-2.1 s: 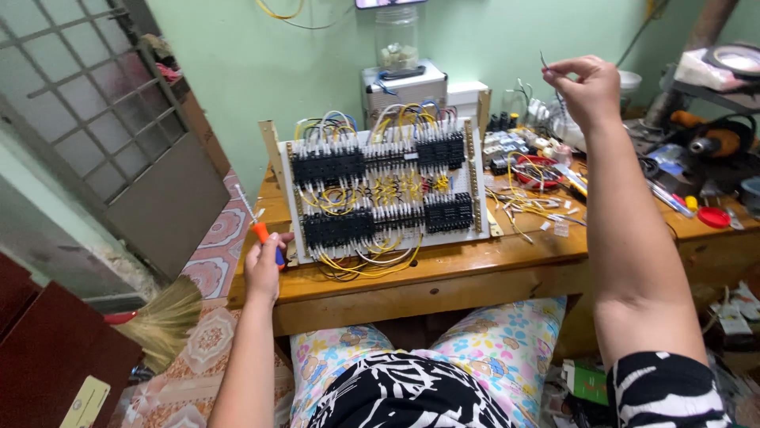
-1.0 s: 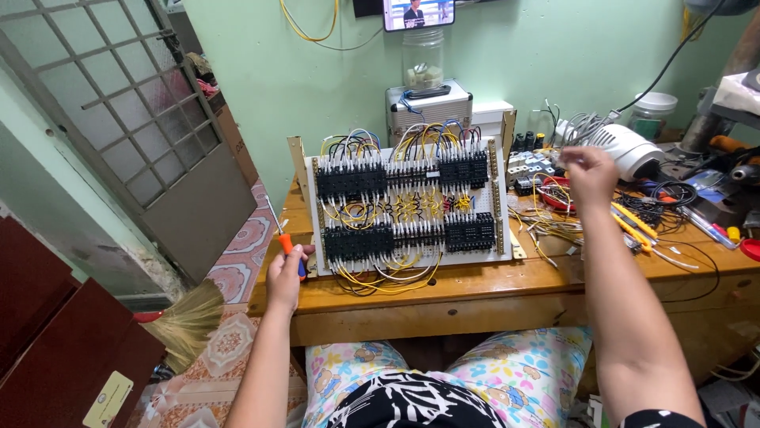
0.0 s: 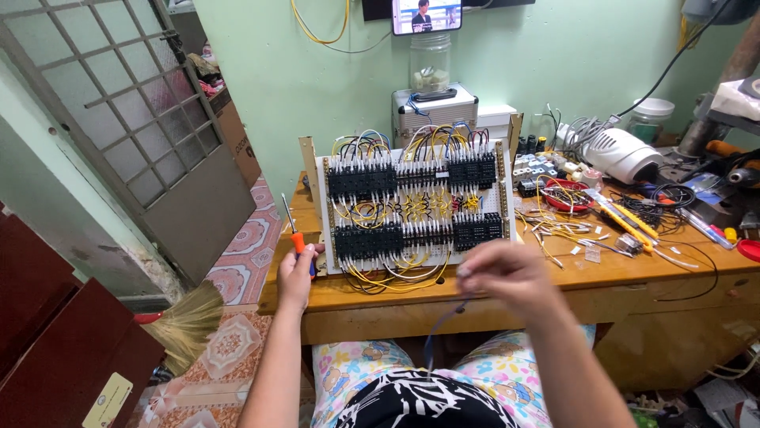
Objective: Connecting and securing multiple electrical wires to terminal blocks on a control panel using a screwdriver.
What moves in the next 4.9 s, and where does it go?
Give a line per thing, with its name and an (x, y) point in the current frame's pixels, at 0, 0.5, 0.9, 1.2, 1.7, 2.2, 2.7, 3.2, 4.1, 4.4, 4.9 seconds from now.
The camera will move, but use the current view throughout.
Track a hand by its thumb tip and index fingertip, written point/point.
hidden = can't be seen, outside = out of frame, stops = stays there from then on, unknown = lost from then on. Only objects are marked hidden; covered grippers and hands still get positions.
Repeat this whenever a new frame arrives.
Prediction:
orange and blue screwdriver: (298, 241) (298, 243) (301, 242) (300, 241) (300, 243) (296, 261) (318, 281) (334, 276) (339, 269) (341, 266) (343, 262)
blue wire: (432, 335) (375, 315) hidden hidden hidden hidden hidden hidden hidden hidden hidden
left hand: (311, 244)/(315, 256) (313, 245)/(316, 257) (314, 245)/(319, 256) (314, 244)/(318, 254) (314, 246)/(318, 255) (310, 263)/(303, 249) (322, 292)/(307, 284) (333, 287)/(328, 282) (359, 277)/(348, 263) (362, 279)/(359, 260) (357, 280)/(365, 255)
right hand: (457, 287)/(460, 273) (373, 271)/(373, 265) (419, 256)/(416, 252) (404, 252)/(401, 249) (404, 256)/(406, 249) (376, 275)/(378, 278) (366, 273)/(372, 279) stops

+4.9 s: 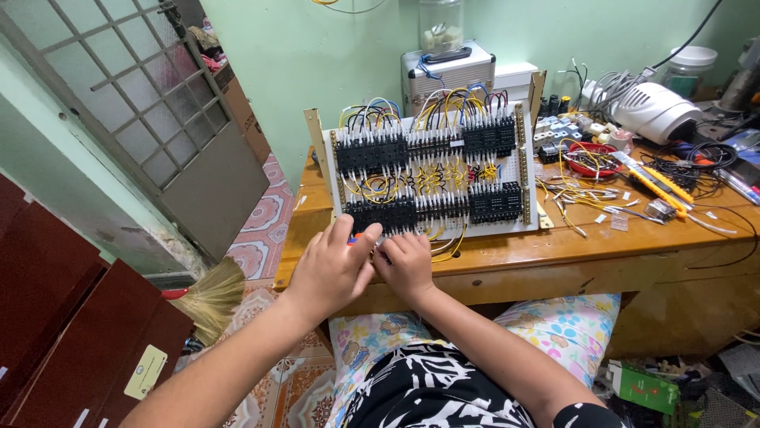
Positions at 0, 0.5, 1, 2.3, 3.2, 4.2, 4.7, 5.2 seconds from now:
left hand: (370, 257)/(378, 231) (372, 252)/(370, 230) (371, 251)/(376, 216) (371, 248)/(370, 228) (365, 254)/(352, 208) (357, 257)/(357, 211) (364, 249)/(356, 213) (367, 247)/(362, 215)
right hand: (378, 251)/(384, 254) (376, 253)/(384, 256) (376, 252)/(381, 253) (375, 250)/(378, 246) (375, 245)/(376, 246) (373, 245)/(376, 246) (373, 245)/(376, 245) (392, 279)/(393, 274)

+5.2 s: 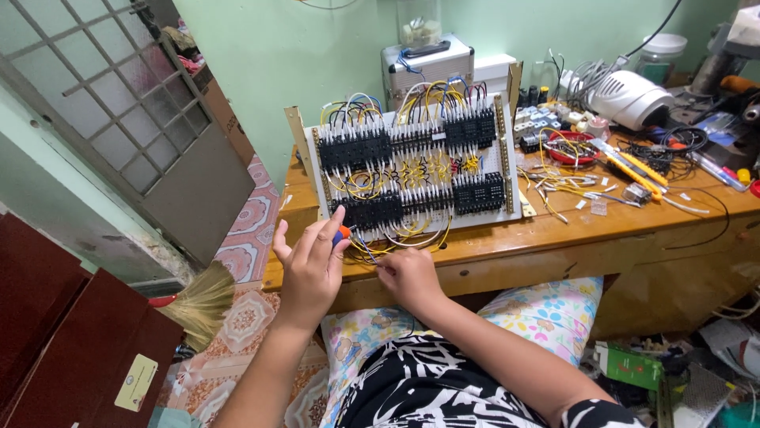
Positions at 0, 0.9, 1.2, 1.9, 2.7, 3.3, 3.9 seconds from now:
orange and blue screwdriver: (343, 233) (381, 246) (430, 246) (429, 268) (435, 221) (439, 199) hidden
blue wire: (382, 266) (454, 260) (438, 230) (409, 248) (435, 260) hidden hidden
left hand: (349, 241)/(343, 210) (382, 266)/(373, 247) (431, 267)/(435, 253) (437, 291)/(445, 294) (437, 239)/(446, 229) (446, 217)/(455, 192) (445, 225)/(455, 206)
right hand: (378, 272)/(378, 268) (500, 280)/(496, 276) (496, 220)/(495, 221) (466, 214)/(461, 201) (446, 226)/(449, 222) stops

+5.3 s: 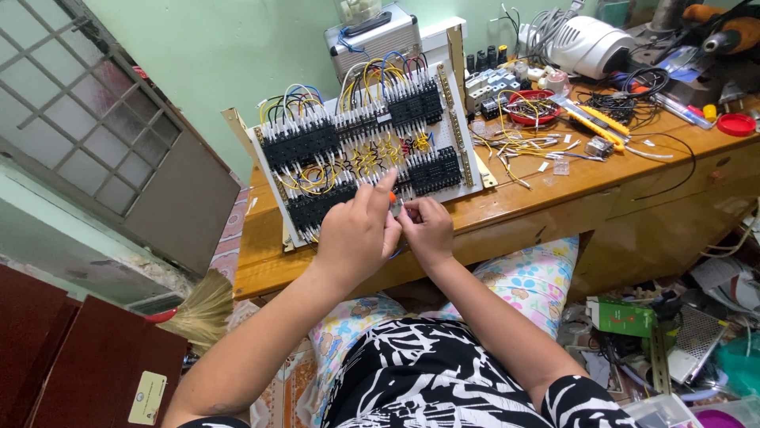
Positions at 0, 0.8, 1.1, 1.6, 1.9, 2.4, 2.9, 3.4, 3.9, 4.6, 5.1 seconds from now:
left hand: (389, 218)/(394, 170) (398, 221)/(389, 184) (400, 212)/(389, 184) (399, 213)/(395, 183) (398, 215)/(391, 208) (401, 217)/(394, 182) (401, 199)/(379, 167) (404, 206)/(401, 176) (404, 214)/(404, 193) (407, 224)/(398, 194) (413, 227)/(404, 204)

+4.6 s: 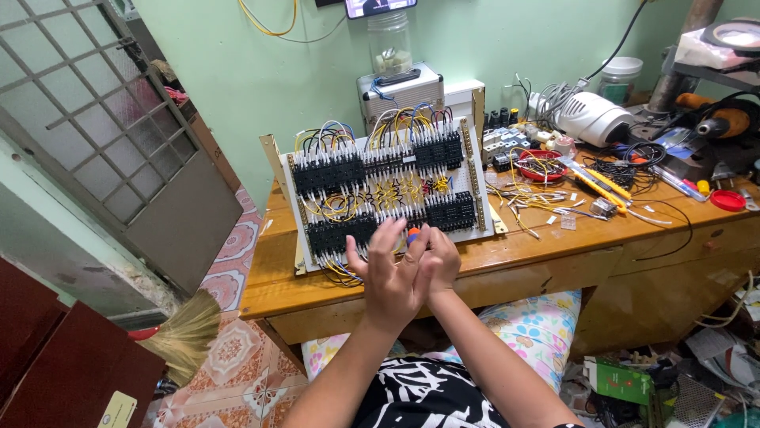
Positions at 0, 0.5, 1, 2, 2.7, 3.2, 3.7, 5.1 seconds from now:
orange and blue screwdriver: (413, 234) (415, 239) (413, 237) hidden (415, 239) (409, 241) (417, 239) (387, 365)
left hand: (433, 258)/(428, 229) (437, 262)/(432, 239) (435, 255)/(428, 228) (423, 245)/(424, 218) (427, 256)/(435, 237) (419, 251)/(426, 231) (422, 258)/(428, 240) (365, 359)/(370, 344)
right hand: (415, 234)/(424, 246) (407, 241)/(417, 242) (412, 241)/(423, 246) (416, 237)/(426, 246) (414, 238)/(421, 240) (417, 235)/(421, 247) (418, 234)/(421, 246) (521, 182)/(522, 184)

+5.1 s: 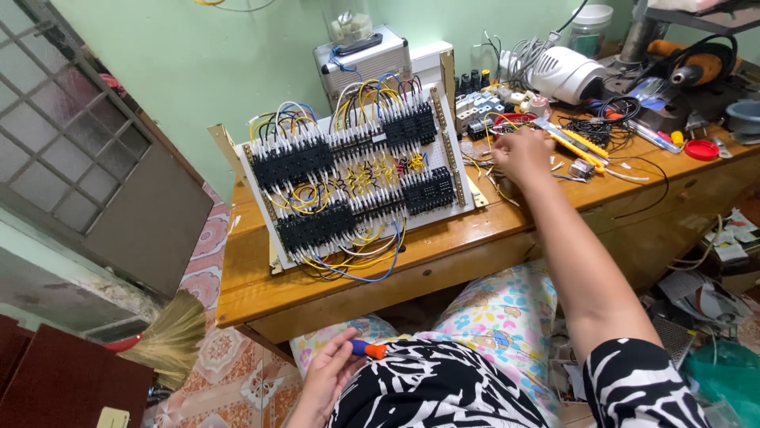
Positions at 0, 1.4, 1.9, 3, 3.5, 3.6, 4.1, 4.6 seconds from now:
orange and blue screwdriver: (374, 351) (381, 342) (264, 283) (296, 255) (297, 254) (297, 253) (305, 254) hidden
thin wire with white ends: (489, 152) (406, 183) (313, 260) (321, 254) (319, 259) (319, 254) stops
left hand: (351, 348)/(355, 332) (363, 347)/(365, 335) (258, 298)/(242, 288) (308, 265)/(297, 256) (298, 265)/(291, 229) (303, 262)/(289, 227) (301, 266)/(307, 225) (304, 269)/(304, 212)
right hand: (493, 150)/(494, 151) (412, 186)/(411, 190) (319, 258)/(324, 263) (325, 257)/(331, 261) (324, 253)/(330, 255) stops

